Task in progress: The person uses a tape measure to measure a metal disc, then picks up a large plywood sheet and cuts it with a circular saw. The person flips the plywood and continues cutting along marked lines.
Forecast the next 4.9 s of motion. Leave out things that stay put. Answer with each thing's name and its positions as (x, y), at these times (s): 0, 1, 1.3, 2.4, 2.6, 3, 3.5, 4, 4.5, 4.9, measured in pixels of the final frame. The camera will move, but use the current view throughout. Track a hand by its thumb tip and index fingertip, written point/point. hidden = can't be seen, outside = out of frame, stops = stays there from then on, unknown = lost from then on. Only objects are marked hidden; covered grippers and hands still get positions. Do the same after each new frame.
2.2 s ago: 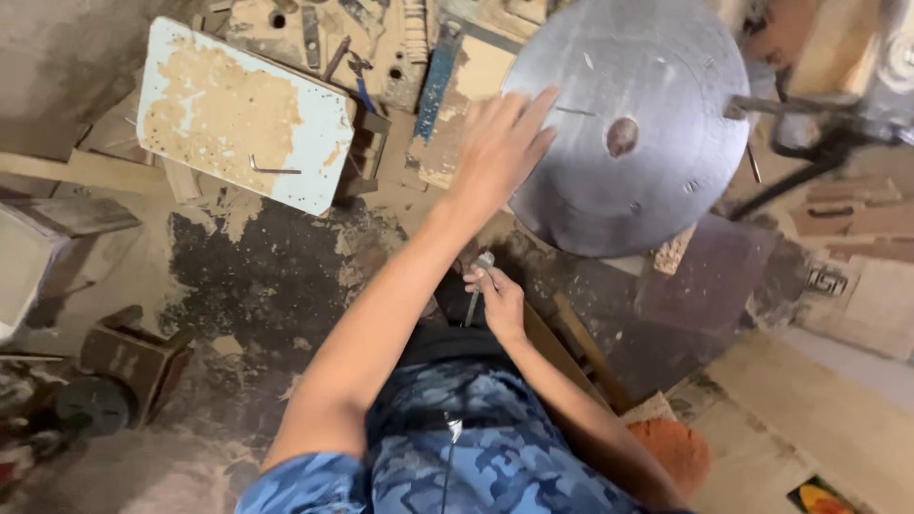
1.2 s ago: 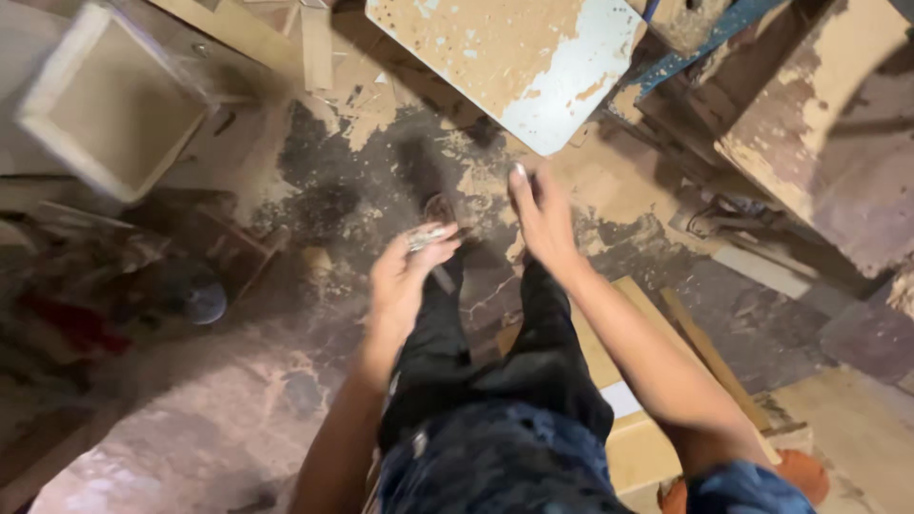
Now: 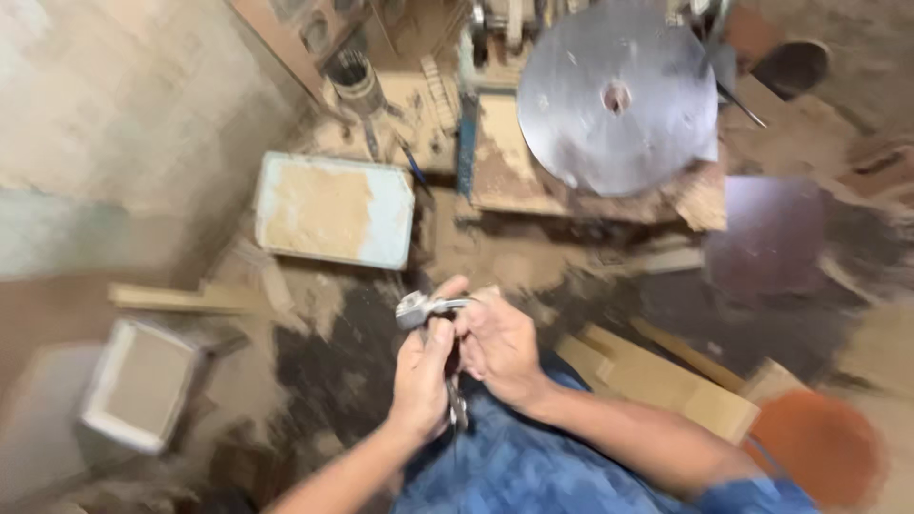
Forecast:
metal blade clamp with flat stem: (416, 311) (407, 331) (408, 373) (356, 373) (322, 349) (260, 335) (306, 350) (371, 372) (386, 395) (390, 400)
L-shaped hex key: (454, 303) hidden hidden hidden hidden (454, 205) stops
long thin saw blade: hidden hidden hidden hidden (341, 323) (309, 286) (408, 295) (534, 316) (472, 313) (465, 303)
left hand: (450, 310)/(469, 272) (415, 330)/(395, 321) (417, 369)/(424, 376) (367, 376)/(368, 377) (335, 352)/(335, 347) (278, 340)/(291, 348) (316, 372)/(333, 362) (356, 393)/(373, 388) (368, 423)/(394, 407) (337, 396)/(400, 409)
right hand: (463, 291)/(441, 292) (419, 201)/(422, 212) (417, 152)/(423, 151) (338, 294)/(336, 285) (351, 310)/(347, 303) (303, 322)/(299, 323) (364, 347)/(357, 334) (456, 336)/(455, 325) (401, 376)/(402, 362) (410, 368)/(410, 355)

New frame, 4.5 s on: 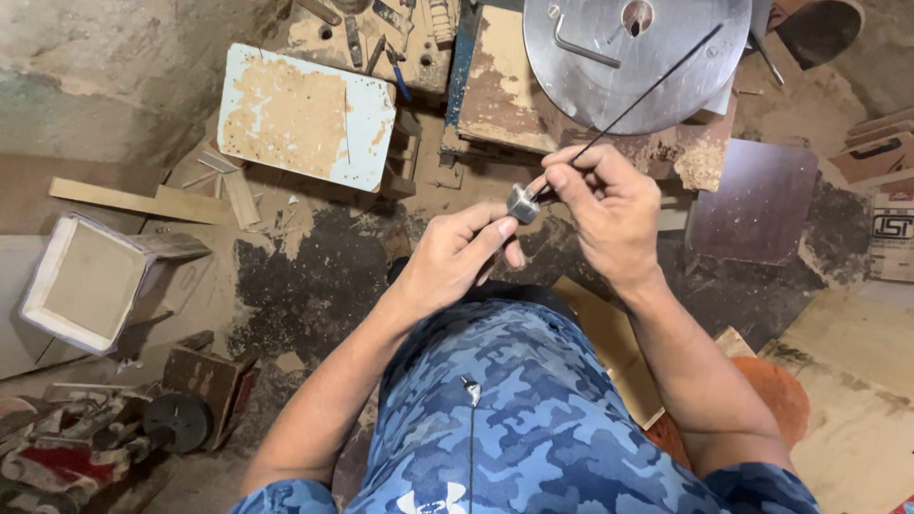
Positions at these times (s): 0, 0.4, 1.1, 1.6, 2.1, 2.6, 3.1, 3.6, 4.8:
metal blade clamp with flat stem: (523, 206) (538, 199) (527, 195) (507, 236) (453, 173) (422, 184) (439, 192) (437, 192) (423, 232)
L-shaped hex key: (578, 49) (578, 49) (578, 49) (578, 49) (555, 45) (530, 97) (483, 193) (487, 185) (431, 231)
long thin saw blade: (636, 103) (633, 90) (630, 102) (572, 125) (491, 72) (405, 71) (409, 72) (410, 71) (432, 157)
left hand: (510, 225)/(524, 222) (495, 186)/(538, 215) (519, 212)/(529, 209) (486, 239)/(503, 266) (443, 196)/(460, 197) (409, 200)/(440, 210) (422, 205)/(464, 217) (424, 208)/(463, 220) (383, 240)/(427, 210)
right hand: (552, 174)/(549, 165) (564, 163)/(560, 156) (573, 170)/(559, 156) (527, 252)/(529, 237) (547, 76)/(550, 53) (535, 168)/(527, 171) (501, 195)/(495, 193) (496, 192)/(495, 189) (448, 304)/(456, 326)

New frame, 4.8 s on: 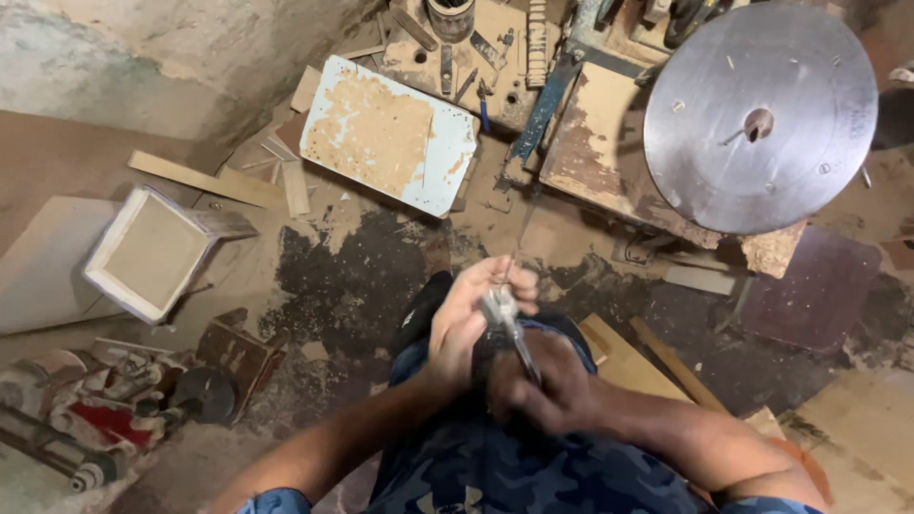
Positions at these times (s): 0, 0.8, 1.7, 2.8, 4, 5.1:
metal blade clamp with flat stem: (500, 307) (329, 200) hidden hidden (646, 120) (651, 128)
L-shaped hex key: (524, 354) hidden (410, 149) stops
long thin saw blade: (523, 233) (322, 124) hidden (569, 68) (652, 81) (646, 89)
left hand: (462, 315)/(506, 279) (344, 198)/(340, 192) (591, 213)/(596, 202) (594, 141)/(594, 130) (655, 134)/(658, 122) (653, 141)/(660, 127)
right hand: (513, 386)/(512, 395) (422, 201)/(421, 217) (737, 152)/(747, 152) (621, 183)/(619, 174) (626, 131)/(625, 120) (638, 142)/(635, 134)

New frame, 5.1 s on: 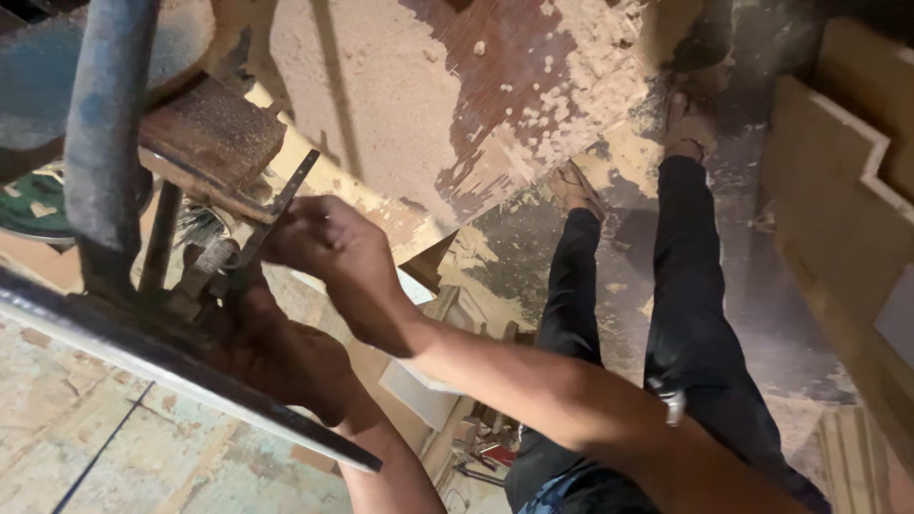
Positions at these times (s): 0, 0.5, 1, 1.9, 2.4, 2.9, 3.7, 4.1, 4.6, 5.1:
long thin saw blade: (103, 450) (275, 309) (279, 286) hidden hidden hidden hidden hidden hidden hidden
notched plywood sheet with paper template: (843, 236) (843, 236) (843, 236) (843, 236) (843, 236) (843, 236) (782, 244) (701, 300) (395, 412) (310, 389)
left hand: (252, 274)/(220, 244) (209, 402)/(186, 387) (231, 381)/(109, 343) (251, 301)/(212, 277) (221, 389)/(159, 374) outside/(488, 495) (492, 130)/outside (578, 485)/(554, 441) (342, 473)/(353, 445) (276, 455)/(291, 437)
right hand: (286, 234)/(278, 211) (453, 342)/(443, 329) outside outside outside outside (810, 302)/(883, 297) (741, 395)/(758, 379) outside outside

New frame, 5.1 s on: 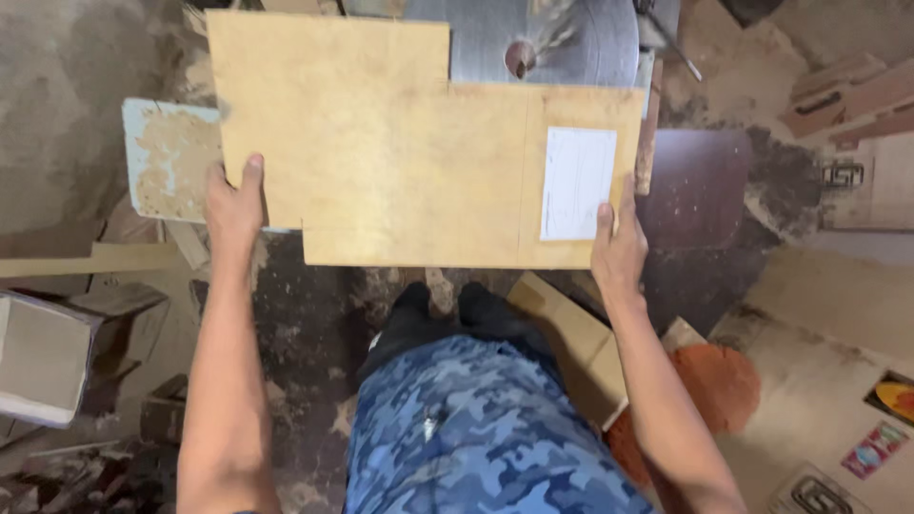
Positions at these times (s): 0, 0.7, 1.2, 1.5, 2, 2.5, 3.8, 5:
notched plywood sheet with paper template: (421, 150) (417, 132) (418, 127) (416, 126) (415, 132) (425, 113) (428, 101) (430, 94)
left hand: (252, 156)/(233, 162) (258, 145)/(243, 156) (258, 143)/(242, 160) (257, 142)/(239, 161) (256, 160)/(243, 172) (262, 128)/(246, 145) (267, 87)/(252, 105) (268, 77)/(253, 81)
right hand: (603, 203)/(633, 170) (600, 180)/(637, 144) (602, 172)/(638, 135) (604, 169)/(641, 132) (605, 168)/(640, 129) (612, 166)/(650, 128) (623, 147)/(666, 114) (629, 141)/(675, 110)

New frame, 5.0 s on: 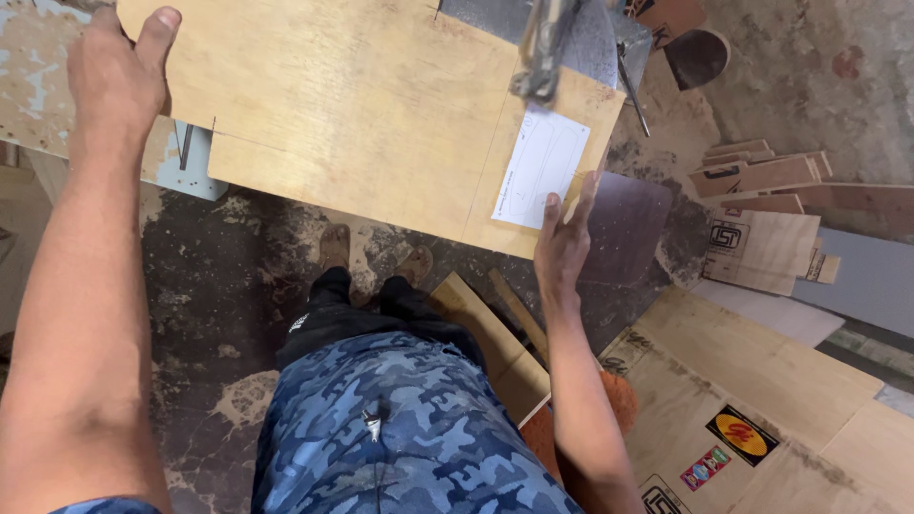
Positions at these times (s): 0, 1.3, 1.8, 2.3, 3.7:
notched plywood sheet with paper template: (364, 100) (371, 97) (375, 88) (375, 77) (374, 66)
left hand: (161, 26)/(139, 23) (164, 23)/(141, 30) (161, 14)/(139, 27) (157, 8)/(136, 28) outside
right hand: (553, 197)/(596, 177) (552, 181)/(595, 158) (551, 169)/(594, 145) (551, 165)/(594, 143) (555, 153)/(596, 132)

